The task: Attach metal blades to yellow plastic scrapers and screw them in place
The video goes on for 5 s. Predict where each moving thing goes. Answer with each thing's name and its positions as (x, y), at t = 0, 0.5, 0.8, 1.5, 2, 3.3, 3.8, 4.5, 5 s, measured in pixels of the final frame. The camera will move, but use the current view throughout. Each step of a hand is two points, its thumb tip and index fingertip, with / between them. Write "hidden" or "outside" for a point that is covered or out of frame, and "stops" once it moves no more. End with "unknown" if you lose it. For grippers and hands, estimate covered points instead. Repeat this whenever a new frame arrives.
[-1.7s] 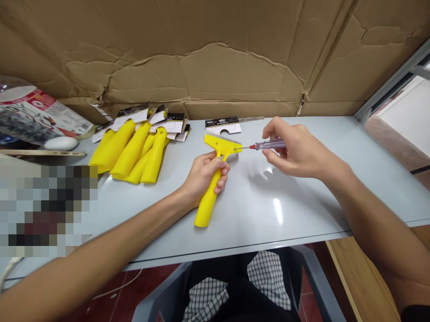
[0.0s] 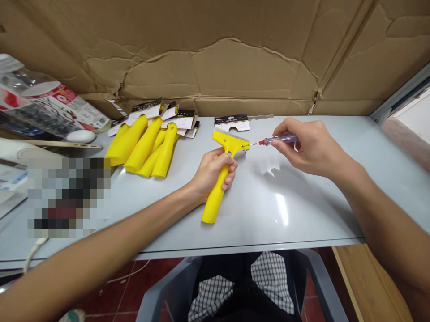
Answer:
screwdriver with clear purple handle and red collar: (273, 140) (273, 141) (274, 143) (275, 142) (275, 144) (272, 144) (274, 153) (286, 139) (286, 138)
left hand: (237, 162)/(229, 162) (237, 161)/(229, 166) (238, 163)/(230, 164) (238, 162)/(230, 164) (240, 165)/(231, 160) (238, 162)/(229, 161) (241, 162)/(234, 160) (236, 159)/(226, 161) (232, 153)/(230, 159)
right hand: (273, 144)/(277, 143) (271, 145)/(274, 144) (274, 138)/(275, 148) (271, 143)/(277, 147) (269, 143)/(275, 147) (265, 145)/(269, 147) (273, 157)/(261, 150) (287, 141)/(281, 140) (284, 142)/(280, 138)

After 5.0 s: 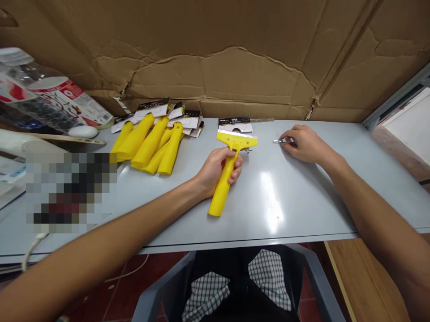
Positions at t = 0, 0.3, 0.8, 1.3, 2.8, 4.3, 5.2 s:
yellow plastic scraper with metal blade: (228, 168) (227, 165) (232, 164) (235, 171) (265, 163) (254, 187) (255, 188)
screwdriver with clear purple handle and red collar: (286, 140) (283, 140) (285, 143) (296, 145) stops
left hand: (238, 152)/(236, 157) (228, 143)/(237, 149) (240, 144)/(242, 150) (256, 156)/(247, 158) (240, 157)/(242, 161) (249, 157)/(253, 158) (247, 158)/(250, 151)
right hand: (284, 144)/(280, 141) (278, 144)/(275, 141) (272, 143)/(269, 146) (258, 145)/(264, 156) (273, 133)/(279, 136) (255, 147)/(253, 153) (251, 163)/(250, 157)

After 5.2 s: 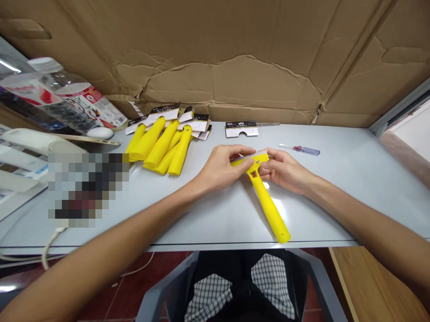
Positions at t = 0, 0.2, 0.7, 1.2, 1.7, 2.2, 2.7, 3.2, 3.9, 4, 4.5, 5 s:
yellow plastic scraper with metal blade: (261, 191) (262, 192) (260, 193) (259, 195) (253, 182) (245, 181) (238, 174) (238, 172) (234, 169) (235, 170) (240, 176) (248, 185)
left hand: (253, 161)/(257, 154) (255, 164)/(257, 155) (255, 163)/(256, 157) (253, 163)/(255, 159) (252, 158)/(252, 144) (252, 169)/(258, 153) (248, 164)/(258, 155) (250, 160)/(255, 154) (245, 151)/(239, 146) (245, 152)/(239, 147) (256, 157)/(247, 153) (265, 166)/(257, 165)
right hand: (258, 166)/(256, 160) (258, 166)/(256, 161) (256, 166)/(256, 162) (255, 167)/(255, 162) (259, 158)/(263, 156) (259, 158)/(261, 146) (257, 162)/(262, 150) (260, 159)/(261, 145) (267, 158)/(261, 157) (266, 158)/(260, 158) (271, 153)/(266, 155) (261, 158)/(257, 160)

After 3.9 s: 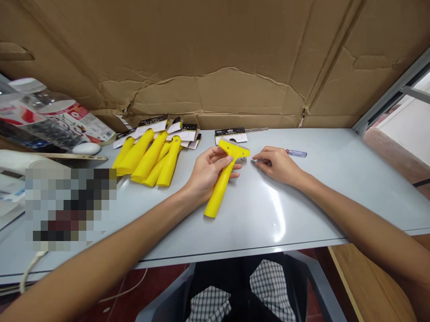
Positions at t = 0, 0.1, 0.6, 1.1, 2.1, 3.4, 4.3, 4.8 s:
yellow plastic scraper with metal blade: (224, 176) (225, 177) (229, 183) (237, 191) (234, 194) stops
screwdriver with clear purple handle and red collar: (291, 152) (291, 152) (291, 152) (291, 152) (291, 152) (291, 152) (275, 155) (269, 159)
left hand: (233, 158)/(227, 154) (234, 159)/(228, 155) (243, 163)/(236, 160) (253, 172)/(246, 171) (252, 173)/(245, 171) (250, 173)/(244, 172) (247, 168)/(239, 169) (248, 168)/(240, 169)
right hand: (257, 163)/(251, 162) (256, 163)/(250, 163) (260, 158)/(255, 161) (248, 164)/(245, 166) (247, 164)/(247, 167) (260, 151)/(261, 153) (274, 159)/(268, 158) (267, 163)/(260, 163)

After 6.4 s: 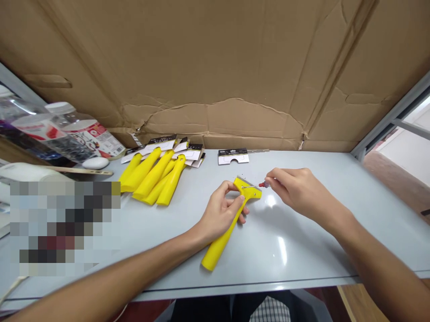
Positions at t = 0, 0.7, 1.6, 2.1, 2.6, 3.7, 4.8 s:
right hand: (269, 180)/(271, 188) (270, 184)/(263, 182) (272, 180)/(270, 182) (267, 185)/(264, 187) (270, 184)/(264, 186) (268, 186)/(264, 192) (265, 181)/(265, 181)

